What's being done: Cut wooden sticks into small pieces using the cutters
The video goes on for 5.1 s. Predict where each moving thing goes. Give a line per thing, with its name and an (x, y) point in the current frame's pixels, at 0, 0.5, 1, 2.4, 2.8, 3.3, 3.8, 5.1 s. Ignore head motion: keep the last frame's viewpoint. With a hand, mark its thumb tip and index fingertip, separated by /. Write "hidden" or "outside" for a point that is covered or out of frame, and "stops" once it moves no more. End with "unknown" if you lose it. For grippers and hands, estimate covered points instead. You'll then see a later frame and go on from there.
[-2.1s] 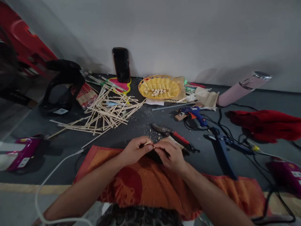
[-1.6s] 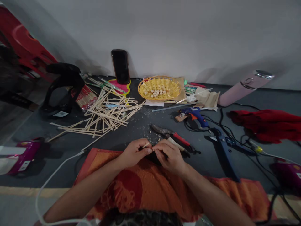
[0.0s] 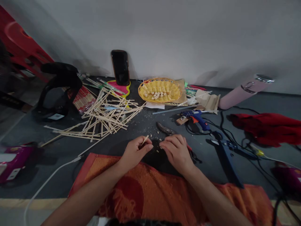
short wooden stick: (145, 139) (150, 147) (152, 152) (142, 138) (145, 138) (154, 149) (155, 155) (155, 154)
left hand: (152, 145)/(152, 146) (158, 154)/(156, 157) (157, 156)/(153, 161) (147, 142)/(147, 144) (147, 142)/(150, 138) (153, 150)/(155, 151) (155, 153)/(154, 159) (155, 153)/(154, 158)
right hand: (165, 146)/(161, 146) (162, 155)/(158, 153) (162, 158)/(157, 158) (153, 149)/(153, 146) (160, 144)/(158, 146) (160, 151)/(159, 149) (159, 158)/(158, 155) (159, 157)/(158, 157)

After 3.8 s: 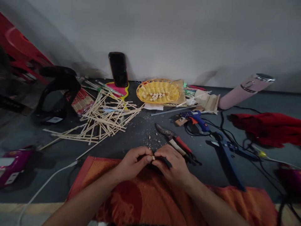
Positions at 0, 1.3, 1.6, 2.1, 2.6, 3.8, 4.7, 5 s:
short wooden stick: (152, 158) (152, 157) (152, 157) (151, 154) (152, 154) (152, 154) (152, 152) (145, 145)
left hand: (152, 156)/(151, 162) (152, 156)/(152, 161) (152, 156)/(152, 160) (151, 154)/(151, 158) (151, 155)/(151, 157) (149, 156)/(151, 158) (148, 155)/(149, 157) (145, 146)/(145, 150)
right hand: (156, 161)/(155, 158) (156, 160)/(155, 160) (159, 157)/(158, 160) (157, 158)/(157, 157) (156, 155)/(155, 156) (157, 155)/(155, 157) (159, 153)/(157, 154) (162, 147)/(160, 148)

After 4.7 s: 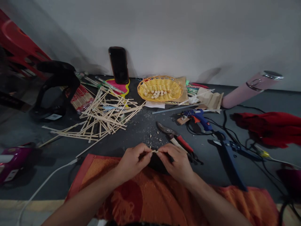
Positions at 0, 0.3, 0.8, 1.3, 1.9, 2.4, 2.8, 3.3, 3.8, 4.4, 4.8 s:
pruning shears with red and cream handles: (174, 136) (174, 136) (176, 138) (180, 134) (163, 147) (160, 146) (159, 145) (161, 149) (161, 148) (161, 151) (161, 148)
short wooden stick: (153, 151) (146, 144) (146, 143) (144, 140) (137, 134) (137, 137) (137, 140) (140, 143) (140, 142) (138, 148) (141, 142)
left hand: (149, 153)/(151, 155) (146, 145)/(146, 149) (146, 143)/(145, 148) (144, 141)/(143, 146) (138, 136)/(138, 139) (140, 139)/(139, 143) (142, 141)/(140, 145) (144, 145)/(142, 150) (144, 144)/(142, 150) (144, 150)/(143, 154) (145, 145)/(144, 149)
right hand: (161, 152)/(158, 153) (163, 146)/(161, 146) (176, 145)/(179, 143) (176, 142)/(179, 142) (170, 153)/(164, 147) (171, 154)/(162, 145) (169, 152)/(162, 144) (167, 154)/(164, 136) (170, 153)/(163, 137) stops

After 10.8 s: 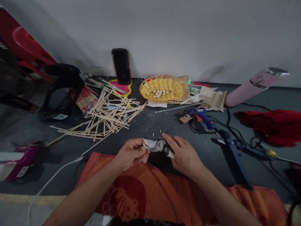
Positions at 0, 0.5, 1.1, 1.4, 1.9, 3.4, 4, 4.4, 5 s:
pruning shears with red and cream handles: (165, 148) (164, 145) (165, 144) (171, 139) (167, 143) (165, 142) (164, 143) stops
short wooden stick: (142, 146) (144, 141) (143, 139) (144, 136) (145, 139) (143, 135) (143, 139) stops
left hand: (148, 148)/(148, 152) (148, 143)/(148, 146) (145, 139)/(146, 145) (144, 137)/(146, 141) (147, 140)/(147, 144) (144, 137)/(144, 139) (148, 141)/(148, 145) (148, 142)/(147, 146) (147, 144)/(146, 148)
right hand: (172, 152)/(163, 135) (172, 152)/(165, 135) (175, 150)/(167, 131) (175, 147)/(171, 128) (173, 150)/(167, 132) (176, 151)/(169, 143) (172, 150)/(167, 143) (172, 151)/(167, 136) (171, 150)/(165, 136)

